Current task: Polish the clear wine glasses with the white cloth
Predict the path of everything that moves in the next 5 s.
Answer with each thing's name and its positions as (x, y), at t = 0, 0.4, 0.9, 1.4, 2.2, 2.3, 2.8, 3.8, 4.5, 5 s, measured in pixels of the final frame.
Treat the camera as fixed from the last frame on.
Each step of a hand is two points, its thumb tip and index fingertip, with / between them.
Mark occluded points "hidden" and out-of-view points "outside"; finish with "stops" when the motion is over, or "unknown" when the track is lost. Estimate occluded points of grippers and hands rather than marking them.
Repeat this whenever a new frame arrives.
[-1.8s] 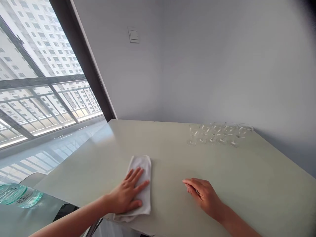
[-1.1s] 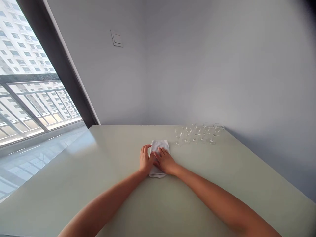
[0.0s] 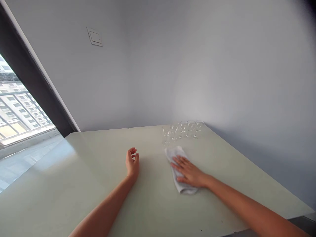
white cloth: (181, 170) (236, 158) (221, 186) (176, 198) (177, 193) stops
clear wine glass: (166, 136) (166, 136) (166, 136) (166, 136) (165, 135) (160, 135) (110, 143) (107, 141) stops
clear wine glass: (174, 132) (174, 132) (174, 132) (174, 132) (174, 132) (174, 132) (174, 132) (174, 132) (105, 152) (103, 150)
left hand: (137, 154)/(135, 150) (136, 155)/(135, 151) (138, 155)/(137, 150) (137, 155)/(137, 151) (167, 139)/(166, 137) (162, 139)/(161, 137) (117, 143)/(116, 143) (178, 135)/(173, 131) (112, 153)/(108, 151) (104, 161)/(97, 157)
right hand: (180, 179)/(173, 164) (223, 155)/(226, 150) (209, 191)/(208, 175) (159, 190)/(158, 182) (160, 179)/(161, 184) (160, 179)/(160, 184) (159, 179)/(161, 184) (161, 177)/(161, 183) (159, 179)/(160, 184) (179, 145)/(178, 143)

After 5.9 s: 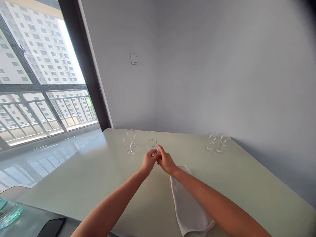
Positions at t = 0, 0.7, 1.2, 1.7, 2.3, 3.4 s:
clear wine glass: (153, 147) (124, 153) stops
clear wine glass: (212, 142) (212, 142) (211, 145) (189, 145) (138, 172) (117, 162)
clear wine glass: (222, 144) (222, 144) (222, 144) (222, 144) (222, 144) (208, 143)
left hand: (160, 155)/(159, 152) (130, 155)/(129, 155) (127, 156)/(125, 153) (124, 161)/(119, 156) (141, 168)/(142, 172) (109, 169)/(105, 165)
right hand: (158, 159)/(157, 146) (210, 156)/(212, 150) (205, 149)/(206, 148) (185, 152)/(184, 151) (171, 169)/(168, 168) (202, 146)/(201, 144)

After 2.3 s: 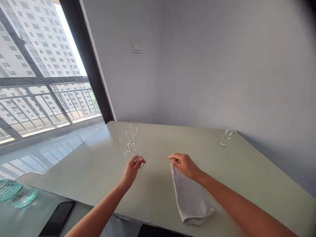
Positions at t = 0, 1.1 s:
clear wine glass: (140, 162) (119, 152)
clear wine glass: (227, 137) (211, 136)
left hand: (143, 159)/(144, 162) (112, 158)/(108, 155)
right hand: (172, 160)/(169, 159) (204, 139)/(203, 137)

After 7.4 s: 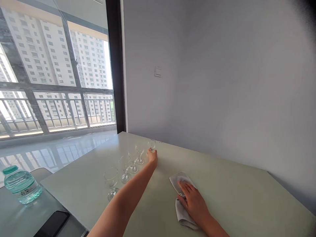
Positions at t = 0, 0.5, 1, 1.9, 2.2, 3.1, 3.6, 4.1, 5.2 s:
white cloth: (185, 199) (194, 198) (221, 185) (192, 190) (207, 197) (208, 192) (220, 168) (203, 184) (192, 182)
clear wine glass: (152, 147) (176, 166) (183, 172) (191, 181) (196, 190) (202, 190) (191, 178) (197, 185) (182, 170)
left hand: (157, 149)/(155, 148) (174, 170)/(175, 168) (184, 178)/(177, 163) (183, 181)/(185, 171) (191, 184)/(192, 190) (194, 188)/(191, 194) (187, 178)/(185, 185) (192, 188)/(188, 179) (178, 166)/(176, 162)
right hand: (180, 195)/(178, 184) (196, 182)/(193, 187) (216, 173)/(207, 169) (191, 182)/(188, 183) (202, 189)/(200, 191) (203, 193)/(200, 192) (213, 176)/(208, 172) (202, 169)/(195, 172) (190, 175)/(188, 177)

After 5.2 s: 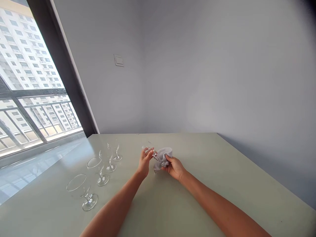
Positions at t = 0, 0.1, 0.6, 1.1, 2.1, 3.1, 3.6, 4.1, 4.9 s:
white cloth: (163, 160) (161, 163) (157, 184) (157, 184) (157, 184) (166, 162) (171, 174) (177, 165) (170, 171)
clear wine glass: (153, 153) (152, 154) (146, 152) (192, 144) (213, 145) stops
clear wine glass: (115, 152) (115, 152) (115, 152) (115, 152) (115, 152) (115, 152) (129, 151) (144, 150) (165, 162)
left hand: (152, 151)/(151, 149) (154, 152)/(150, 147) (153, 155)/(143, 147) (162, 161)/(157, 151) (152, 155)/(150, 151) unknown
right hand: (164, 155)/(163, 157) (165, 156)/(164, 157) (160, 160)/(160, 159) (188, 146)/(188, 146) (199, 152)/(201, 150) (174, 160)/(175, 159) (174, 158)/(175, 159) (184, 154)/(182, 153) (169, 163)/(167, 165)

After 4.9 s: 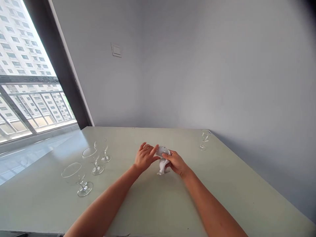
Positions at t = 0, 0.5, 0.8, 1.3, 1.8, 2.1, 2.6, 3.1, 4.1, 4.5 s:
white cloth: (163, 159) (168, 159) (168, 168) (160, 145) (167, 152) (160, 157) (162, 158) (154, 170) (160, 181) (160, 181)
clear wine glass: (159, 153) (164, 153) (157, 163) (154, 150) (164, 154) (159, 145) (153, 149) (146, 145) (194, 145) (195, 142)
left hand: (161, 158)/(159, 148) (160, 159)/(158, 154) (157, 162)/(158, 169) (154, 154)/(151, 159) (161, 158)/(161, 149) (157, 153)/(158, 146) (154, 146)/(151, 142) (151, 145)/(141, 137) (167, 167)/(168, 163) (167, 166)/(168, 162)
right hand: (163, 155)/(161, 157) (167, 154)/(165, 155) (170, 169)/(168, 169) (162, 155)/(158, 149) (175, 145)/(171, 149) (163, 151)/(158, 151) (165, 149)/(164, 155) (153, 162)/(154, 166) (191, 147)/(191, 149) (193, 147)/(193, 147)

